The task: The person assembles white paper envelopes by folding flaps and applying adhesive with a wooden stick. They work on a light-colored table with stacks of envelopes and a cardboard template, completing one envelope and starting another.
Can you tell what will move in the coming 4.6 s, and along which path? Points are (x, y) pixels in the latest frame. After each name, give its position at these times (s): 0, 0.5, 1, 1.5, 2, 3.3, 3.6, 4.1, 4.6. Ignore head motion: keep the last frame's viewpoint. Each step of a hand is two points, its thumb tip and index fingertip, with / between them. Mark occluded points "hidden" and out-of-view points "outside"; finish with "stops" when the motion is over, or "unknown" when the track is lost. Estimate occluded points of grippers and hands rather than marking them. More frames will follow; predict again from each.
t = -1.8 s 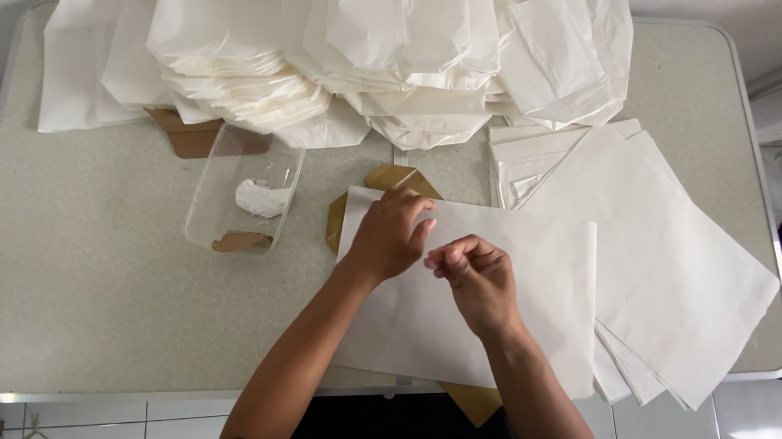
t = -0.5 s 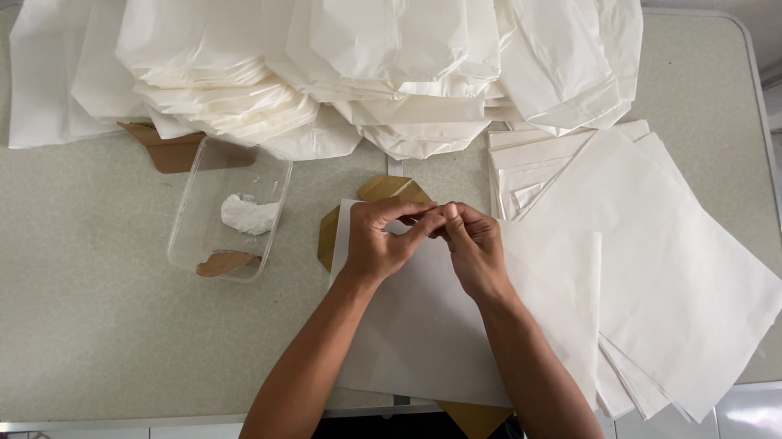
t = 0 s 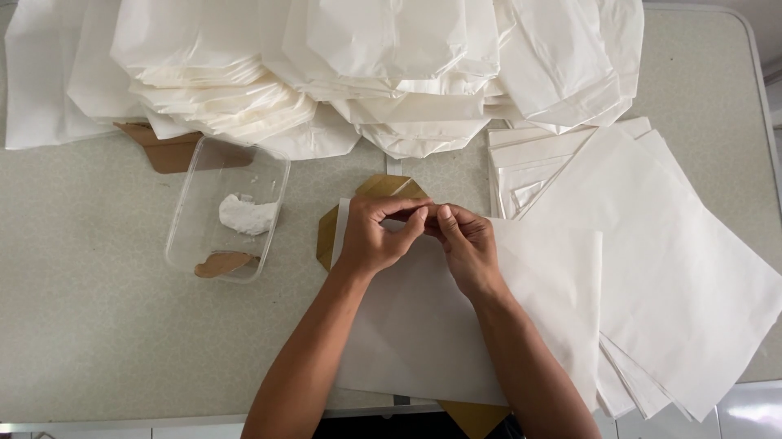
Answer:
left hand: (424, 209)/(433, 201) (420, 216)/(427, 200) (408, 199)/(420, 203) (417, 201)/(419, 204) (424, 210)/(424, 212) (425, 213)/(426, 212) (422, 217)/(418, 214) (418, 205)/(420, 206) (434, 210)/(419, 225)
right hand: (440, 202)/(416, 211) (436, 205)/(416, 211) (435, 206)/(414, 201) (458, 204)/(438, 205) (457, 205)/(447, 217) (442, 215)/(438, 196) (452, 209)/(439, 191) (469, 202)/(442, 179) (480, 205)/(449, 179)

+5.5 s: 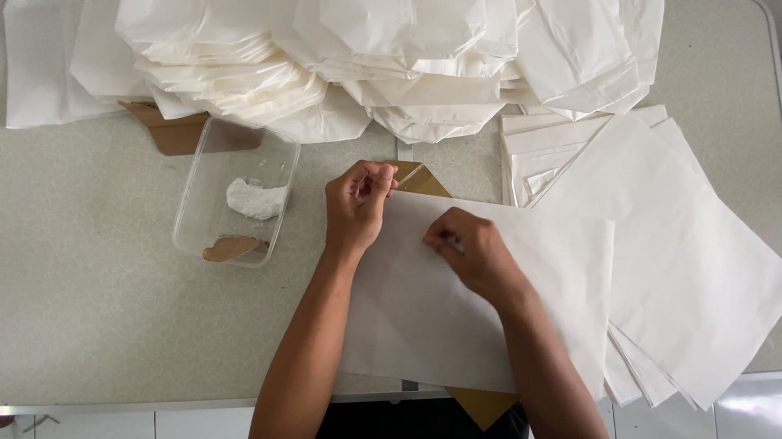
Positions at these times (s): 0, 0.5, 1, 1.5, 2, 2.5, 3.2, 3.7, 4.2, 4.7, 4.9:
white paper sheet: (473, 294) (473, 294) (473, 294) (473, 294) (473, 294) (473, 294) (459, 303) (461, 296) (486, 274) (501, 289) (475, 295)
tan cardboard template: (431, 284) (431, 284) (431, 284) (431, 284) (431, 284) (431, 284) (422, 298) (417, 295) (415, 287) (429, 227) (415, 189)
left hand: (388, 167)/(396, 175) (393, 171)/(400, 177) (400, 175)/(403, 180) (412, 180)/(409, 184) (409, 182)/(409, 186) (387, 173)/(394, 183) (410, 194)/(370, 155) (391, 189)/(380, 166) (350, 171)/(365, 164) (268, 190)/(276, 163) (256, 245)/(257, 222)
right hand: (429, 240)/(428, 237) (461, 208)/(458, 207) (451, 201)/(451, 202) (441, 214)/(450, 210) (424, 235)/(421, 203) (424, 229)/(440, 179) (422, 242)/(435, 208) (490, 190)/(489, 160) (512, 196)/(503, 187) (496, 209)/(504, 196) (466, 211)/(474, 209)

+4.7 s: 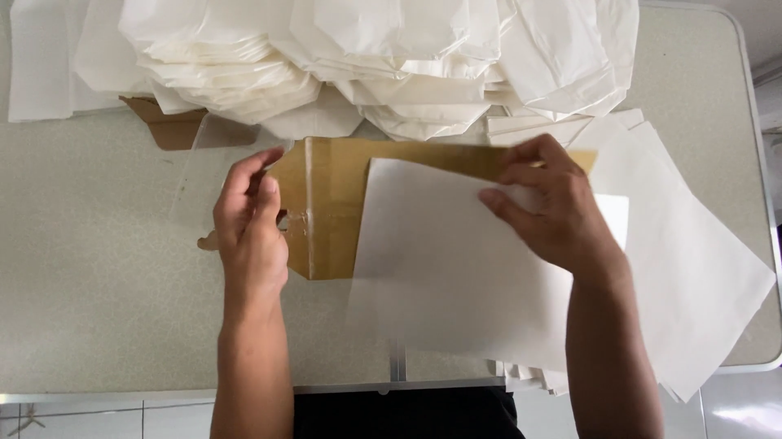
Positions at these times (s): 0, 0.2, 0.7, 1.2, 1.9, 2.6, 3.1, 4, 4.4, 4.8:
white paper sheet: (486, 262) (463, 269) (478, 293) (438, 289) (438, 289) (427, 277) (424, 273) stops
tan cardboard template: (422, 213) (409, 180) (373, 154) (466, 155) (447, 202) (442, 199) (430, 194) (421, 188) stops
left hand: (268, 176)/(277, 152) (256, 231)/(257, 211) (218, 286)/(205, 258) (338, 282)/(333, 265) (376, 261)/(378, 224) (368, 210)/(356, 211) (359, 206)/(357, 200) (363, 196)/(345, 192) (414, 241)/(388, 224) (417, 246)/(398, 230)
right hand: (485, 197)/(492, 186) (457, 200)/(464, 199) (465, 203)/(482, 207) (534, 153)/(548, 130) (512, 152)/(513, 140) (505, 153)/(503, 140) (487, 163)/(497, 144) (498, 142)/(491, 134) (504, 206)/(515, 179) (505, 204)/(510, 155)

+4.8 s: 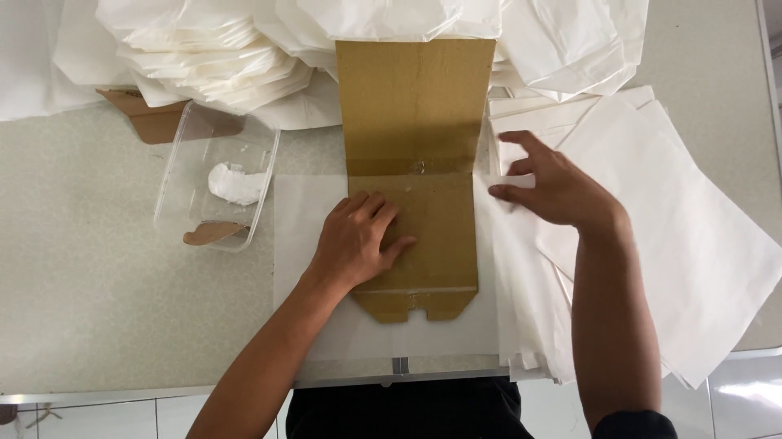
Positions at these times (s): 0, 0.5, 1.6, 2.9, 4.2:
white paper sheet: (413, 266) (402, 268) (419, 282) stops
small brown glue spreader: (214, 233) (214, 233) (214, 233) (214, 233) (350, 210)
left hand: (411, 238)/(392, 222) (398, 229)/(402, 221) (381, 232)/(384, 196) (434, 256)/(450, 240) (430, 236)/(425, 235)
right hand: (501, 193)/(507, 141) (433, 213)/(422, 191) (414, 251)/(415, 200) (288, 251)/(281, 225) (362, 200)/(354, 191)

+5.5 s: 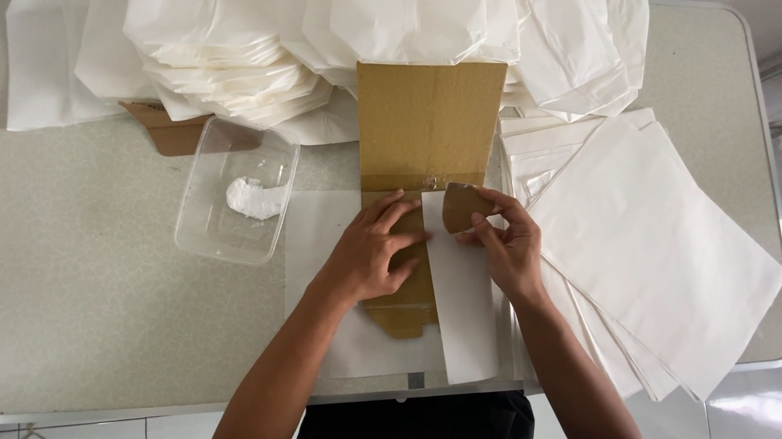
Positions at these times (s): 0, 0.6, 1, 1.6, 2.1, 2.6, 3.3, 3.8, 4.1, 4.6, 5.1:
small brown glue spreader: (464, 207) (462, 209) (453, 213) (455, 207) (448, 208) (447, 219) (446, 215) (451, 198) (441, 226) (447, 192) (438, 219)
left hand: (417, 263)/(424, 239) (418, 251)/(427, 224) (357, 223)/(358, 173) (398, 240)/(379, 167) (442, 306)/(439, 299) (441, 315)/(423, 312) (441, 316)/(429, 310) (442, 313)/(427, 310) (441, 315)/(426, 312) (441, 314)/(422, 312) (443, 316)/(429, 309)
right hand: (478, 216)/(478, 191) (480, 213)/(479, 188) (470, 217)/(476, 190) (469, 211)/(480, 182) (471, 212)/(472, 203) (440, 227)/(445, 218) (437, 224)/(428, 220) (434, 200)/(428, 189) (428, 235)/(416, 228) (435, 195)/(424, 187) (424, 226)/(414, 218)

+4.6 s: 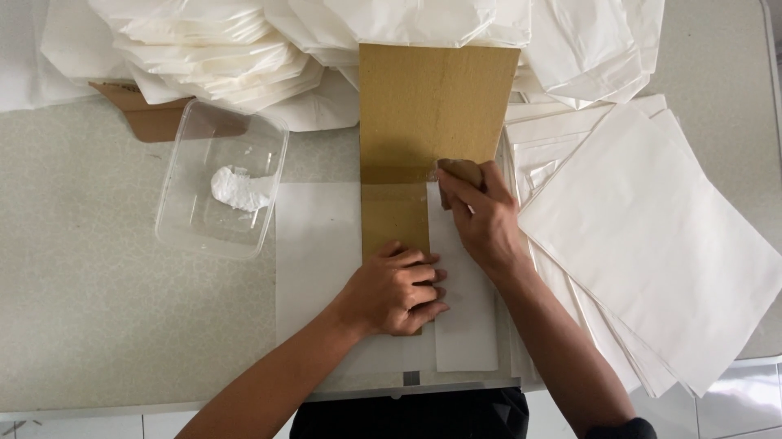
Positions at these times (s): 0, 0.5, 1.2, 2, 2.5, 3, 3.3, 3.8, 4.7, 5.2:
small brown glue spreader: (457, 178) (447, 206) (450, 219) (460, 193) (249, 176) (233, 181) (335, 211) (471, 216) (463, 240) (462, 184)
right hand: (445, 181)/(433, 173) (432, 213)/(421, 205) (434, 226)/(421, 220) (446, 201)/(442, 197) (252, 194)/(252, 201) (225, 184)/(216, 170) (338, 224)/(331, 190) (464, 226)/(457, 210) (459, 253)/(437, 244) (444, 200)/(435, 182)

